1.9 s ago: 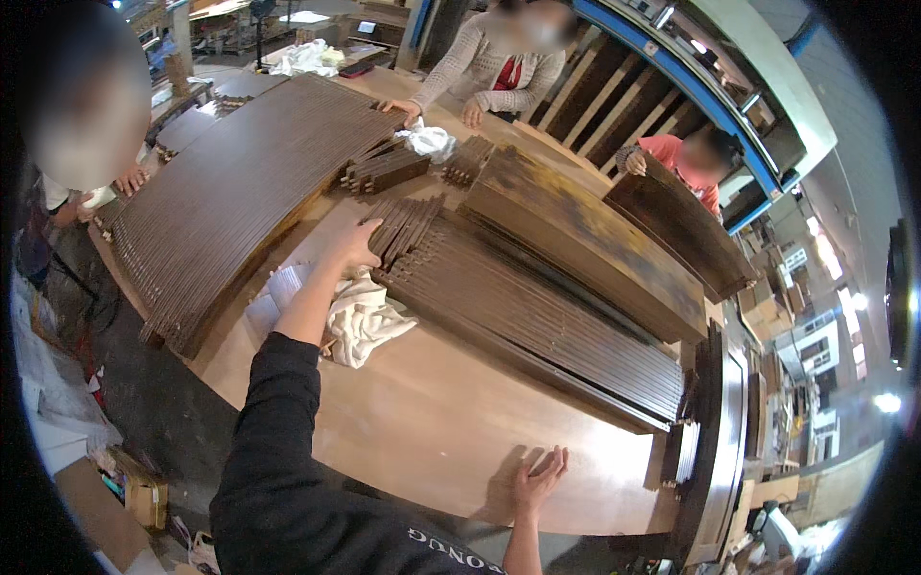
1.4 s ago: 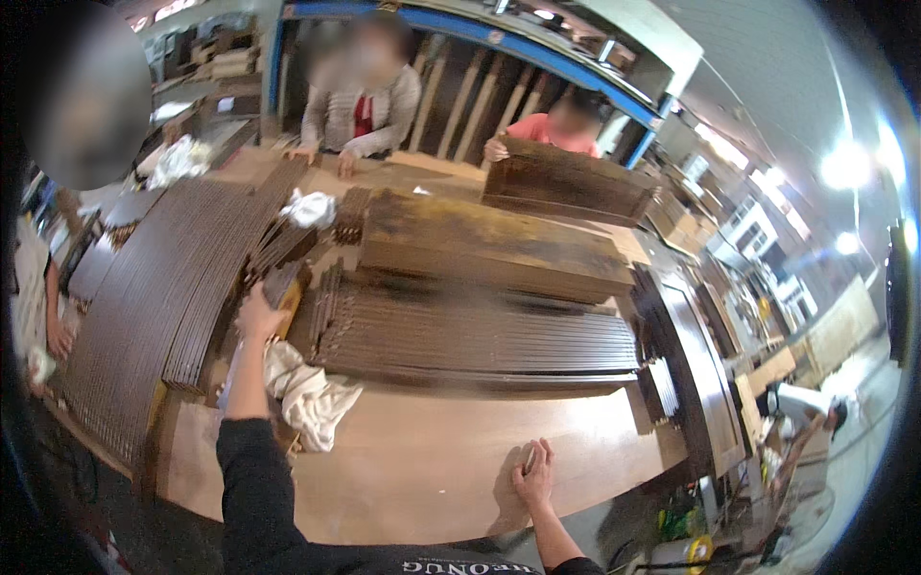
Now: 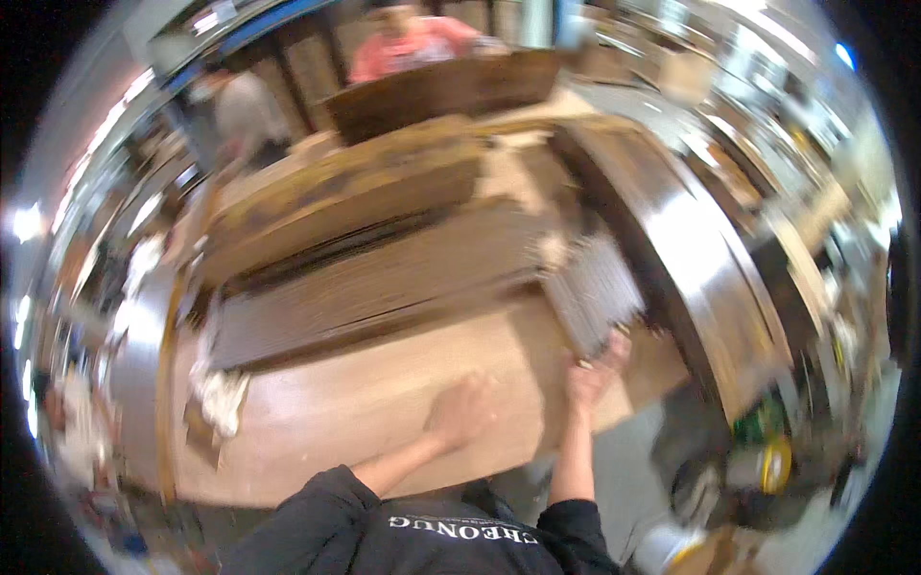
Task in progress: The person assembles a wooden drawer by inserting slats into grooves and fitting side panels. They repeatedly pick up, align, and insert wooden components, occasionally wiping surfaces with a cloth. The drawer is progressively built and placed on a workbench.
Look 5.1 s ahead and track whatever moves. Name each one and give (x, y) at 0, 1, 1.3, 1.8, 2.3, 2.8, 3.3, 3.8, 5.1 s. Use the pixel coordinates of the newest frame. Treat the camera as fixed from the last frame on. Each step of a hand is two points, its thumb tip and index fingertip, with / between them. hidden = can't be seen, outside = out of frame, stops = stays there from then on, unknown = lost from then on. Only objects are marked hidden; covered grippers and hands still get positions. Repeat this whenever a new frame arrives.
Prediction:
small bunch of short doweled wooden rails: hidden (224, 303) (206, 334) (180, 382) (188, 378) stops
row of long grooved wooden slats: (381, 295) (381, 295) (381, 295) (381, 295) (393, 287) (380, 307) (368, 332) (352, 325) (352, 325)
left hand: (494, 416)/(494, 379) (239, 315)/(221, 307) (222, 344)/(207, 336) (206, 366)/(184, 357) (369, 266)/(357, 247) (357, 289)/(345, 273) (327, 315)/(315, 297) (336, 296)/(324, 284) (336, 303)/(326, 298)
right hand: (572, 352)/(619, 336) (455, 421)/(469, 391) (436, 422)/(448, 395) (413, 409)/(426, 381) (379, 371)/(401, 337) (376, 366)/(363, 316) (452, 348)/(463, 310) (580, 347)/(605, 335) (578, 352)/(602, 341)

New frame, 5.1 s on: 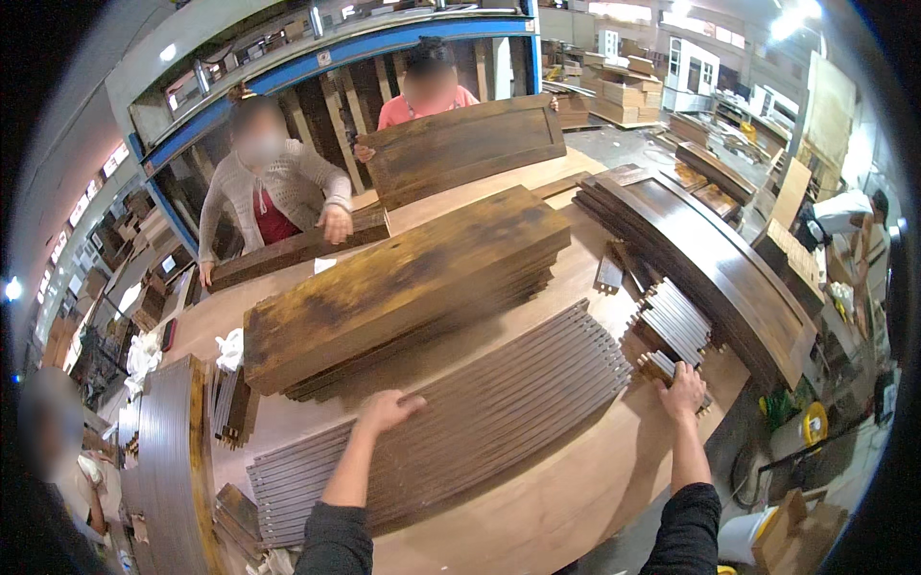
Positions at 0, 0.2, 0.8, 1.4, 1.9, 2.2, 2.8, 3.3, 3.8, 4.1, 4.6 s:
short wooden rail with dowels: (665, 379) (660, 377) (667, 393) (545, 418) (602, 356) (613, 372) (612, 382) (619, 376) (627, 388) (625, 381) (660, 303)
short wooden rail with dowels: (673, 372) (669, 370) (681, 387) (678, 414) (678, 414) (678, 414) (678, 414) (678, 414) (671, 400) (685, 360) (689, 366)
long grooved wooden slat: hidden hidden hidden (513, 481) (509, 477) (513, 466) (512, 463) (524, 464) (548, 472) (553, 478) (606, 456)
left hand: (418, 401)/(393, 398) (428, 409)/(399, 397) (480, 476)/(454, 436) (553, 426)/(544, 411) (607, 373)/(599, 363) (613, 389)/(606, 376) (618, 397)/(611, 386) (617, 394)/(609, 385) (626, 403)/(618, 395) (637, 409)/(632, 393) (682, 367)/(678, 351)
right hand: (661, 385)/(679, 368) (656, 383)/(675, 368) (660, 403)/(681, 373) (604, 432)/(627, 390) (604, 410)/(615, 383) (606, 410)/(614, 387) (602, 416)/(613, 390) (615, 408)/(619, 387) (661, 422)/(666, 389) (680, 376)/(689, 352) (668, 409)/(670, 401)

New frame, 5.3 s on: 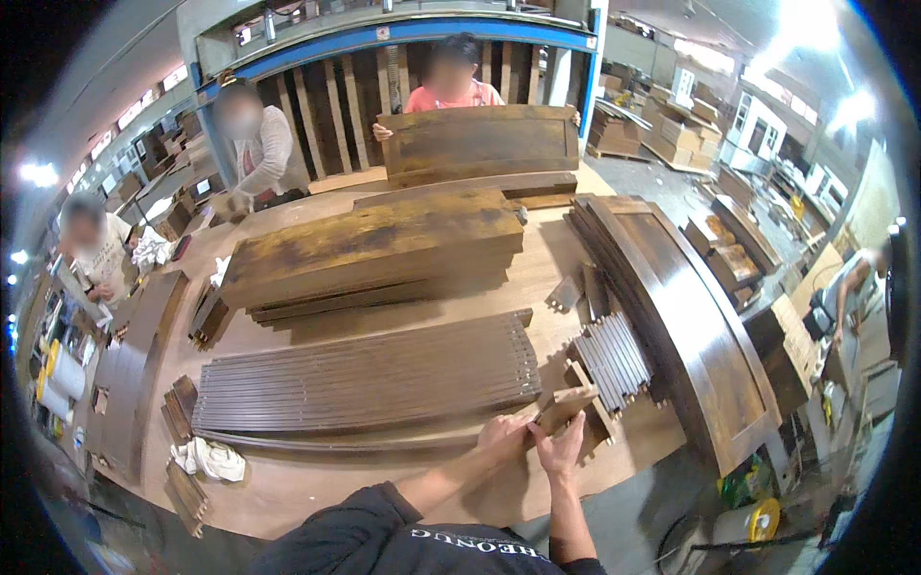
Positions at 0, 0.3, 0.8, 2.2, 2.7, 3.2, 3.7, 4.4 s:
short wooden rail with dowels: (561, 413) (570, 417) (630, 387) (609, 381) (606, 387) (606, 386) (598, 392) (607, 395)
long grooved wooden slat: (360, 444) (361, 453) (364, 435) (457, 437) (458, 457) (459, 454) (469, 441) (383, 447)
long thin dark wooden panel: (371, 234) (371, 234) (371, 234) (417, 356) (421, 425) (423, 423) (423, 422) (398, 417)
left hand: (535, 434)/(532, 426) (511, 446)/(512, 429) (459, 437)/(455, 429) (313, 401)/(326, 359) (323, 447)/(335, 419) (324, 432)/(338, 411) (333, 419)/(345, 397) (376, 411)/(355, 393)
right hand: (531, 427)/(572, 407) (532, 430)/(590, 407) (574, 389)/(637, 368) (581, 383)/(631, 349) (592, 386)/(616, 351) (592, 384)/(614, 365) (598, 365)/(613, 368) (615, 357)/(637, 346)

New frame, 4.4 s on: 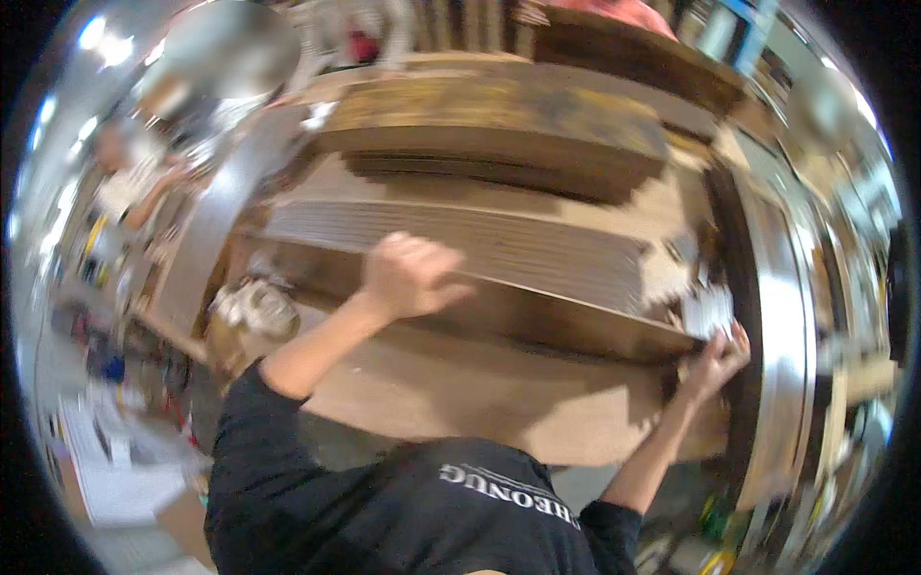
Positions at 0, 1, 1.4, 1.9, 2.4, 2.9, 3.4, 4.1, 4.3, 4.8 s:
short wooden rail with dowels: (695, 367) (722, 366) (713, 361) (719, 387) (720, 387) (724, 388) (719, 384) (720, 383) (722, 384) (713, 385)
long grooved wooden slat: (475, 338) (499, 333) (502, 326) (507, 341) (498, 345) (493, 335) (486, 331) (478, 328) (480, 333) (478, 344)
long thin dark wooden panel: (482, 306) (506, 277) (509, 273) (512, 297) (505, 311) (501, 304) (496, 301) (489, 299) (493, 300) (489, 313)
short wooden rail with dowels: hidden (234, 338) (240, 295) (192, 280) (232, 245) (232, 235) (249, 243) (272, 255) (266, 253) (253, 248)
left hand: (471, 293)/(453, 266) (262, 336)/(240, 340) (253, 317)/(232, 310) (207, 304)/(214, 270) (225, 245)/(241, 226) (240, 239)/(236, 215) (259, 248)/(250, 220) (279, 255)/(268, 236) (274, 251)/(267, 230) (267, 243)/(255, 230)
right hand: (719, 332)/(741, 332) (742, 315)/(753, 324) (748, 306)/(755, 313) (764, 345)/(758, 346) (763, 359)/(761, 354) (758, 353)/(758, 354) (757, 351)/(751, 353) (753, 352)/(752, 353) (756, 350)/(754, 352) (751, 349)/(743, 346)

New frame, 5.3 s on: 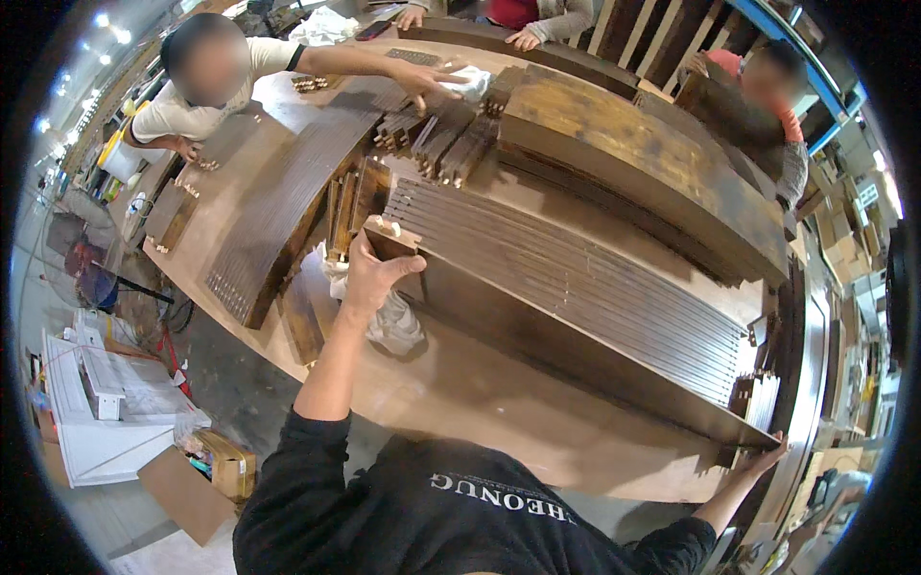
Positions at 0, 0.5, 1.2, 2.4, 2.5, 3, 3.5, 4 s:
short wooden rail with dowels: (393, 259) (377, 249) (368, 244) (380, 242) (379, 245) (382, 256) (371, 254) (379, 267)
left hand: (424, 262)/(397, 235) (400, 257)/(381, 226) (387, 249)/(366, 219) (398, 253)/(380, 221) (397, 253)/(377, 223) (396, 253)/(385, 234) (364, 237)/(361, 216) (396, 273)/(376, 244)

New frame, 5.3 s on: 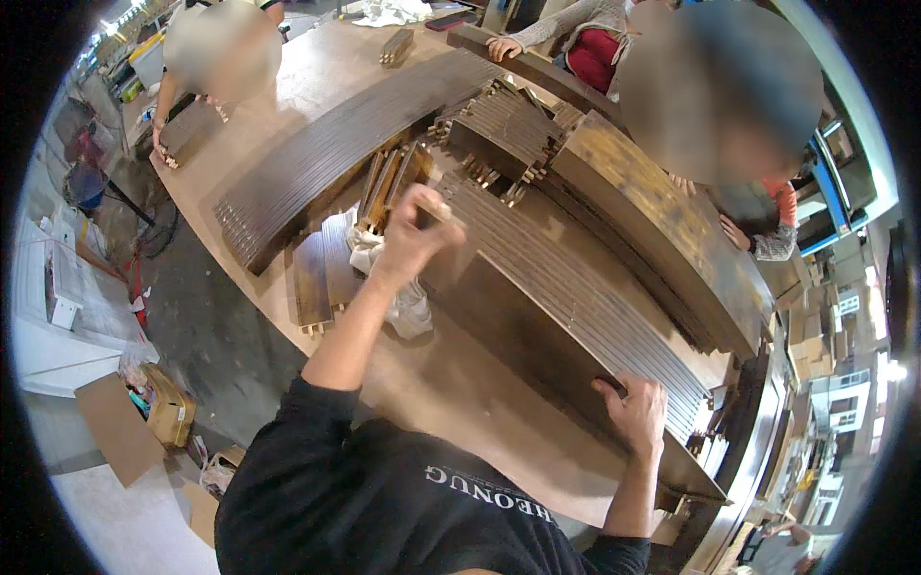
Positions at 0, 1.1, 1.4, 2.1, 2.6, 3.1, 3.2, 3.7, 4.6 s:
short wooden rail with dowels: (694, 500) (682, 502) (689, 506) (684, 520) (685, 510) (686, 500) (685, 504) (678, 518) (669, 496)
long grooved wooden slat: (540, 377) hidden hidden (497, 371) (510, 368) (523, 365) (527, 375) (522, 379) (519, 366)
long thin dark wooden panel: (554, 352) (584, 396) (600, 406) (524, 355) (530, 352) (536, 348) stops
short wooden rail with dowels: (439, 234) (426, 238) (427, 236) (432, 224) (442, 230) (451, 237) (472, 231) (452, 225) (477, 248)
left hand: (461, 226)/(436, 208) (451, 235)/(448, 228) (442, 238)/(448, 232) (447, 225)/(453, 207) (433, 230)/(438, 219) (438, 212)/(454, 219) (441, 209)/(453, 221) (464, 210)/(469, 203) (478, 225)/(471, 231)
right hand: (600, 385)/(614, 384) (381, 200)/(400, 172) (385, 195)/(394, 191) (385, 223)/(413, 188) (372, 207)/(381, 191) (429, 218)/(460, 158) (474, 262)/(501, 215) (503, 280)/(523, 273) (504, 291)/(518, 271)

